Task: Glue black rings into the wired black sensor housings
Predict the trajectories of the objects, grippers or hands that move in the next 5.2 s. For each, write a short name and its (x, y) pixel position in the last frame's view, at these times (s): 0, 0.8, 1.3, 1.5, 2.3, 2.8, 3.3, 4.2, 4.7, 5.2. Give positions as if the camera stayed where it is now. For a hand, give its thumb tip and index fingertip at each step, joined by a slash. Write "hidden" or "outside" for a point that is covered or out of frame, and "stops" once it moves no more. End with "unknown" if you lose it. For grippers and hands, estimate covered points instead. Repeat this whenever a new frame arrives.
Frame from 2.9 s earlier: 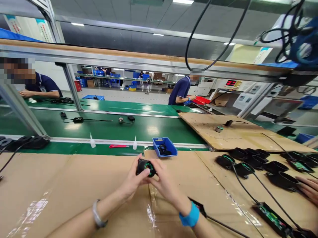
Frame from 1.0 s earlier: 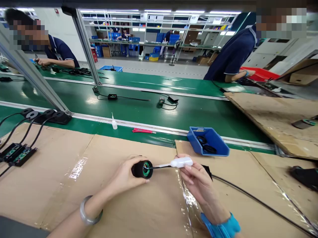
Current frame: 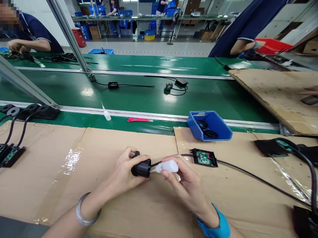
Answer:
wired black sensor housing with circuit box: (141, 167) (141, 166) (141, 166) (142, 166) (142, 166) (143, 166) (143, 166) (146, 166) (150, 173) (150, 174)
white glue bottle: (167, 167) (167, 168) (167, 168) (167, 167) (168, 167) (169, 168) (170, 168) (188, 162) (173, 178) (171, 177)
left hand: (145, 172)/(150, 158) (146, 173)/(150, 158) (146, 172)/(151, 157) (146, 173)/(151, 158) (147, 172)/(151, 157) (148, 173)/(151, 158) (147, 172)/(151, 158) (154, 180)/(149, 158) (160, 189)/(153, 168) (161, 190)/(154, 169)
right hand: (163, 168)/(162, 165) (163, 169)/(162, 166) (164, 170)/(162, 166) (164, 169)/(162, 166) (165, 168)/(163, 166) (165, 168)/(163, 166) (166, 169)/(164, 165) (183, 166)/(184, 157) (168, 178)/(168, 170) (166, 177)/(165, 169)

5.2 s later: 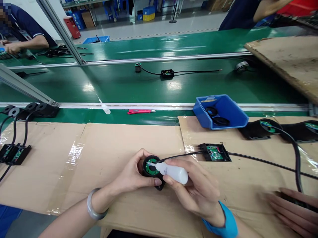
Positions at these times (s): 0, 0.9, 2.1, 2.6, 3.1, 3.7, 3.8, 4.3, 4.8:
wired black sensor housing with circuit box: (152, 168) (144, 156) (141, 156) (142, 157) (144, 158) (144, 155) (145, 156) (144, 154) (146, 153)
white glue bottle: (173, 173) (208, 140) (163, 110) stops
black ring cap: hidden hidden hidden hidden (127, 141) (139, 154) (139, 154) (143, 152) (145, 152)
left hand: (163, 185)/(156, 162) (153, 167)/(145, 150) (152, 172)/(147, 149) unknown
right hand: (168, 172)/(166, 165) (200, 140)/(204, 135) (196, 103)/(199, 103) unknown

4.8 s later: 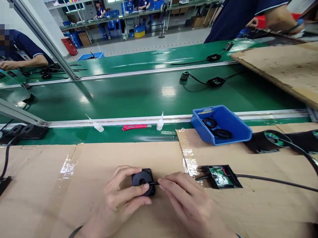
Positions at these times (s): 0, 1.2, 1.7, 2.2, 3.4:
wired black sensor housing with circuit box: (143, 182) (144, 182) (143, 182) (144, 181) (139, 187)
left hand: (147, 195)/(149, 188) (141, 188)/(147, 191) (145, 174)/(150, 166) (153, 169)/(148, 170) (140, 173)/(149, 167)
right hand: (169, 183)/(158, 183) (163, 202)/(151, 202) (153, 201)/(146, 197) unknown

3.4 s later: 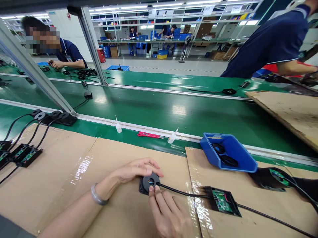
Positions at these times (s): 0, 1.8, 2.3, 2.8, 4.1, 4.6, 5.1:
wired black sensor housing with circuit box: (150, 183) (147, 180) (153, 176) (110, 146) (83, 121) (81, 122) (82, 119)
wired black sensor housing with circuit box: (272, 179) (272, 179) (272, 179) hidden hidden hidden (269, 171)
black ring cap: (151, 181) (150, 181) (151, 177) (103, 147) (75, 119) (80, 116) (80, 116)
left hand: (155, 170)/(159, 170) (159, 181)/(160, 183) (156, 194)/(157, 182) (103, 156)/(106, 155) (74, 121)/(73, 118) (48, 164)/(51, 152) unknown
right hand: (153, 198)/(148, 189) (179, 191)/(173, 191) unknown

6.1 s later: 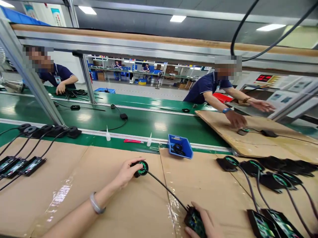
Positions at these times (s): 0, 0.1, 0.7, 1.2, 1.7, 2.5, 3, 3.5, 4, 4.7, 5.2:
wired black sensor housing with circuit box: (141, 169) (138, 171) (130, 171) (133, 168) (134, 167) (135, 167) stops
white glue bottle: (149, 141) (149, 141) (150, 140) (163, 164) (163, 165) (157, 170) stops
left hand: (144, 165)/(145, 160) (143, 167)/(144, 165) (138, 163)/(138, 169) (137, 180)/(138, 163) (139, 180)/(139, 164) (135, 175)/(141, 166) stops

